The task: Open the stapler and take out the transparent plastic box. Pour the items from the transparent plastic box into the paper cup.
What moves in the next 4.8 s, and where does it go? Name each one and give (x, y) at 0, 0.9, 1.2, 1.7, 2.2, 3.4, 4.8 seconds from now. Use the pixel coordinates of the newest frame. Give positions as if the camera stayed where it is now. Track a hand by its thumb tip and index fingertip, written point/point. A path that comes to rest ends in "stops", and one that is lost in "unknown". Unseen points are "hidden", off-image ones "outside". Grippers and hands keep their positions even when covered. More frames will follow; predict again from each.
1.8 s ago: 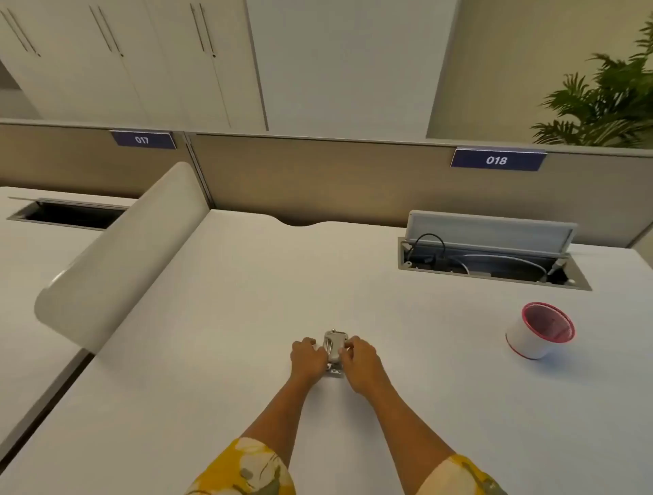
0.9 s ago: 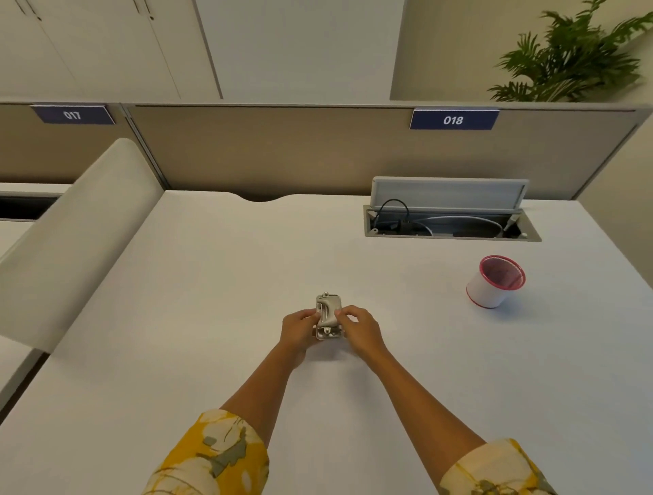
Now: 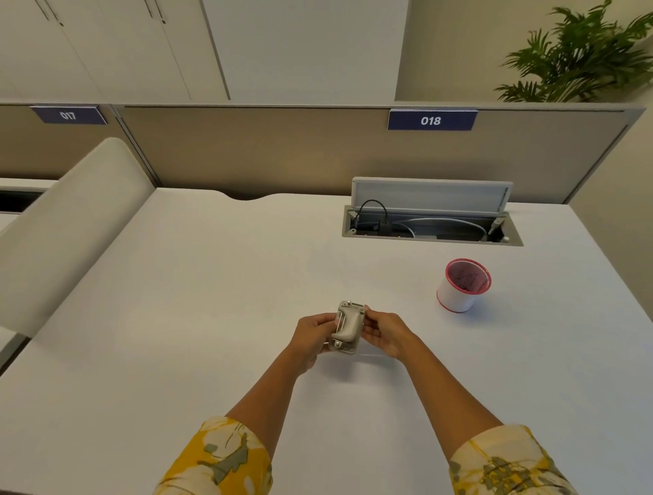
grey metal stapler (hole punch): (348, 327) (349, 328) (344, 334) (338, 330) (343, 322) (356, 307) (392, 350)
transparent plastic box: hidden hidden hidden hidden hidden (339, 319) (353, 316)
left hand: (340, 326)/(347, 321) (332, 310)/(347, 316) (334, 311)/(345, 319) (329, 307)/(340, 316) (341, 318)/(355, 317) (333, 324)/(346, 318) (340, 320)/(355, 316)
right hand: (364, 308)/(357, 315) (351, 314)/(349, 316) (349, 319)/(354, 310) (342, 318)/(342, 314) (352, 308)/(355, 301) (366, 295)/(356, 305) (399, 336)/(406, 338)

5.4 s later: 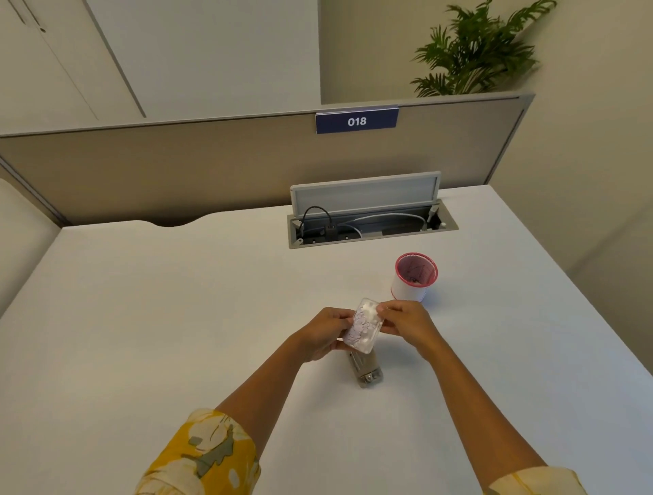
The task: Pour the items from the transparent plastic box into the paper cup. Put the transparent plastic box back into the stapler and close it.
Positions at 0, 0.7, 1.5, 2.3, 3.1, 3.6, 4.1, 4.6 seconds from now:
grey metal stapler (hole punch): (365, 367) (365, 367) (365, 367) (365, 367) (365, 367) (365, 367) (359, 361) (336, 335)
transparent plastic box: (364, 326) (434, 264) (422, 267) (417, 272) (375, 270) (317, 304) (300, 327) (302, 349)
left hand: (350, 325)/(365, 324) (400, 304)/(396, 269) (411, 306)/(408, 276) (413, 310)/(407, 277) (362, 272)/(358, 268) (314, 301)/(308, 295) (300, 328)/(301, 318) (297, 336)/(305, 338)
right hand: (381, 310)/(376, 309) (456, 260)/(457, 262) (435, 266)/(436, 261) (428, 276)/(431, 267) (381, 289)/(383, 286) (342, 320)/(345, 323) (361, 345)/(364, 346) (345, 320)/(343, 319)

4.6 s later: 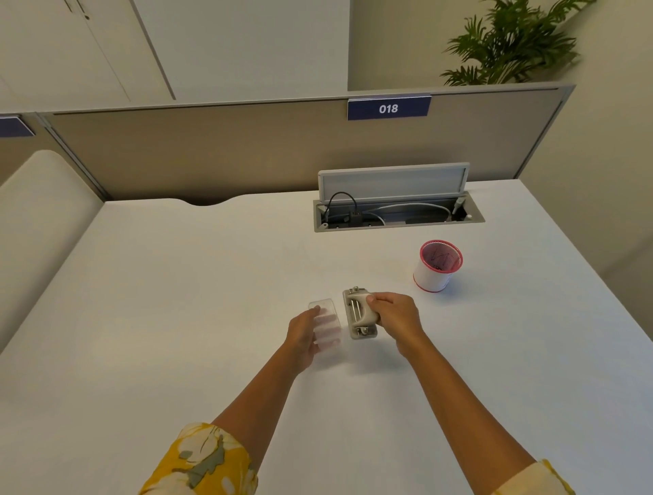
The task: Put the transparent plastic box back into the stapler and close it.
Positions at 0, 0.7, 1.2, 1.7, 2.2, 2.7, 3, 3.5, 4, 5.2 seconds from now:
grey metal stapler (hole punch): (359, 312) (347, 322) (353, 327) (356, 335) (355, 333) (344, 317) (340, 316) (341, 313) (343, 320) (346, 314)
left hand: (321, 312)/(329, 314) (339, 318)/(353, 314) (345, 328)/(360, 315) (345, 337)/(360, 318) (344, 334)/(361, 315) (335, 321)/(341, 301) (331, 323)/(337, 302) (335, 318)/(338, 297) (335, 300)/(343, 309) (335, 297)/(337, 303)
right hand: (369, 298)/(366, 297) (352, 305)/(352, 305) (364, 303)/(362, 307) (364, 314)/(361, 313) (361, 313)/(365, 313) (361, 322)/(362, 329) (353, 331)/(354, 332) (353, 325)/(356, 325) (362, 318)/(357, 317) (360, 331)/(361, 312)

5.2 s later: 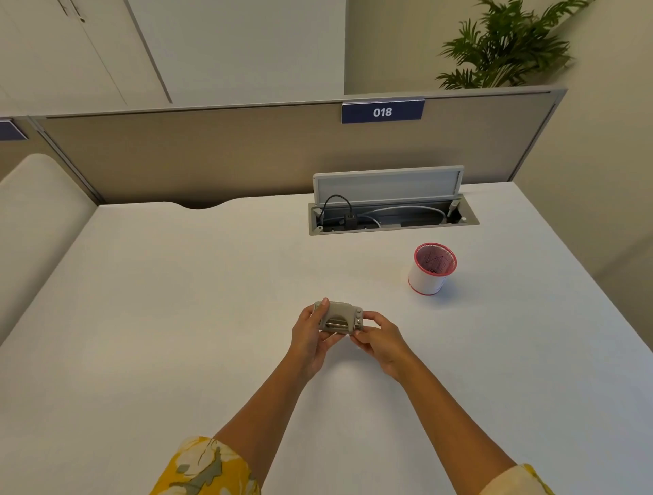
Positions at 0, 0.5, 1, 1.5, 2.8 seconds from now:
grey metal stapler (hole punch): (340, 317) (333, 333) (323, 321) (297, 311) (250, 266)
left hand: (329, 301)/(331, 306) (337, 312)/(337, 321) (332, 323)/(314, 315) (294, 313)/(289, 303) (248, 277)/(247, 267)
right hand: (354, 334)/(355, 316) (343, 330)/(335, 332) (335, 334)/(327, 325) (307, 294)/(299, 308) (250, 275)/(252, 262)

